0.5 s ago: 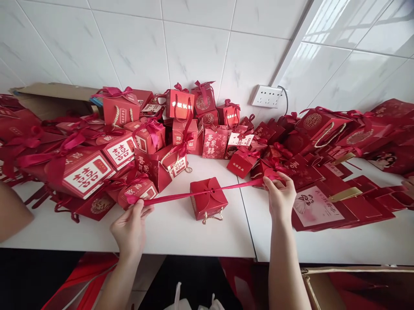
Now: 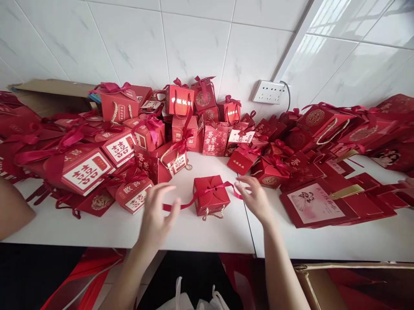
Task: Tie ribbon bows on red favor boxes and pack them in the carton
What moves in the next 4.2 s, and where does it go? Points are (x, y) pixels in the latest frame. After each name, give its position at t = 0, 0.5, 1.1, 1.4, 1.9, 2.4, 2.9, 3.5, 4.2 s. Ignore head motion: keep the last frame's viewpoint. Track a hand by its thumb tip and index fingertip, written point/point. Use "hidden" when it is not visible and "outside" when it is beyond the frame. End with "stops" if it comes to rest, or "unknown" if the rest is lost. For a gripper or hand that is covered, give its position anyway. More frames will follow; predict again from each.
left hand: (176, 199)/(171, 190) (197, 192)/(187, 201) (194, 193)/(185, 201) (194, 193)/(190, 199) (194, 191)/(194, 196) (197, 194)/(191, 196) (199, 182)/(198, 192) (202, 184)/(200, 191) (208, 179)/(207, 181)
right hand: (237, 184)/(238, 183) (221, 192)/(225, 203) (224, 197)/(227, 203) (226, 194)/(226, 200) (212, 188)/(205, 189) (212, 188)/(212, 186) (213, 185)/(209, 186) (211, 186)/(207, 186) (211, 187)/(215, 184)

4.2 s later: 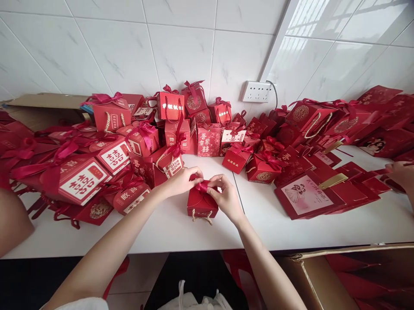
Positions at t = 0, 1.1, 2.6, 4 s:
left hand: (202, 179)/(202, 181) (201, 183)/(204, 193) (194, 197)/(189, 206) (195, 196)/(190, 202)
right hand: (205, 187)/(210, 184) (208, 192)/(208, 191) (209, 196)/(219, 207) (193, 189)/(191, 186)

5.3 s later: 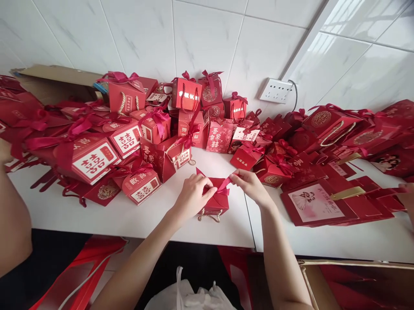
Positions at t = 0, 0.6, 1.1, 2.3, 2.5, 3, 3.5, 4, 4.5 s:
left hand: (214, 188)/(211, 192) (212, 186)/(217, 182) (198, 186)/(186, 197) (202, 187)/(191, 195) (201, 189)/(197, 192) (198, 193)/(216, 193) (214, 190)/(215, 194) (213, 193)/(221, 189) (214, 191)/(220, 185)
right hand: (230, 175)/(232, 182) (234, 174)/(235, 184) (224, 187)/(231, 201) (230, 171)/(230, 175) (199, 180)/(200, 178) (211, 170)/(213, 175) (228, 197)/(230, 210) (223, 176)/(224, 180) (218, 209)/(227, 207)

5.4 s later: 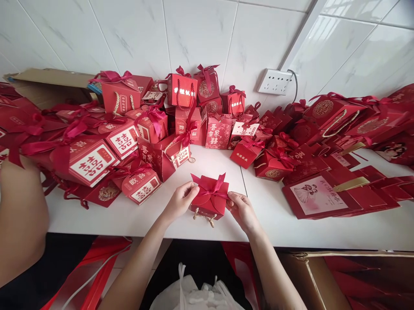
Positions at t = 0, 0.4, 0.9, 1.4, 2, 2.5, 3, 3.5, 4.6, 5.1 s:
red favor box with ribbon and gold cord handles: (210, 198) (209, 198) (214, 190) stops
left hand: (199, 187)/(191, 197) (197, 186)/(189, 194) (190, 180)/(192, 186) (202, 192)/(198, 191) (211, 183)/(213, 186) (215, 185)/(214, 186) (214, 186)/(214, 188) (216, 185)/(214, 187) (203, 179)/(202, 178) (201, 178)/(194, 189)
right hand: (228, 192)/(234, 207) (230, 193)/(233, 203) (240, 189)/(248, 179) (232, 191)/(231, 188) (211, 203)/(206, 203) (214, 204)/(208, 206) (209, 207)/(204, 210) (237, 183)/(236, 189) (230, 178)/(229, 179) (227, 178)/(229, 188)

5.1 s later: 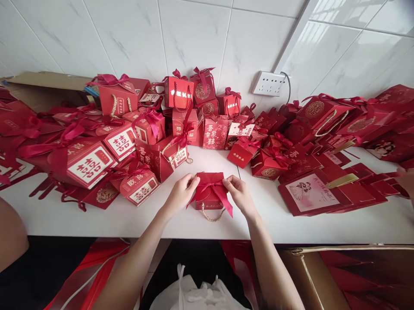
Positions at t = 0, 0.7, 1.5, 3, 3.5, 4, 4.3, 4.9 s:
left hand: (199, 178)/(192, 188) (200, 177)/(193, 188) (199, 176)/(191, 186) (214, 182)/(213, 182) (203, 176)/(198, 184) (203, 176)/(196, 185) (207, 186)/(200, 184) (196, 195)/(189, 202)
right hand: (223, 177)/(226, 187) (199, 197)/(202, 182) (209, 197)/(205, 197) (234, 182)/(233, 191) (224, 177)/(226, 186) (229, 179)/(230, 179) (220, 187)/(223, 172) (217, 203)/(224, 171)

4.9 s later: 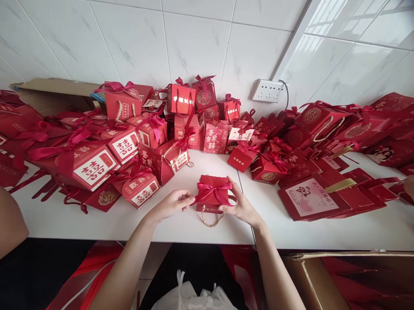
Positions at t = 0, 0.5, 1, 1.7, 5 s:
red favor box with ribbon and gold cord handles: (213, 194) (214, 194) (227, 199) outside hidden
left hand: (196, 198)/(190, 206) (203, 188)/(201, 187) (233, 231)/(240, 232) (268, 233)/(270, 230) unknown
right hand: (218, 206)/(225, 175) (217, 211)/(226, 177) (224, 225)/(251, 180) outside (128, 207)/(137, 177)

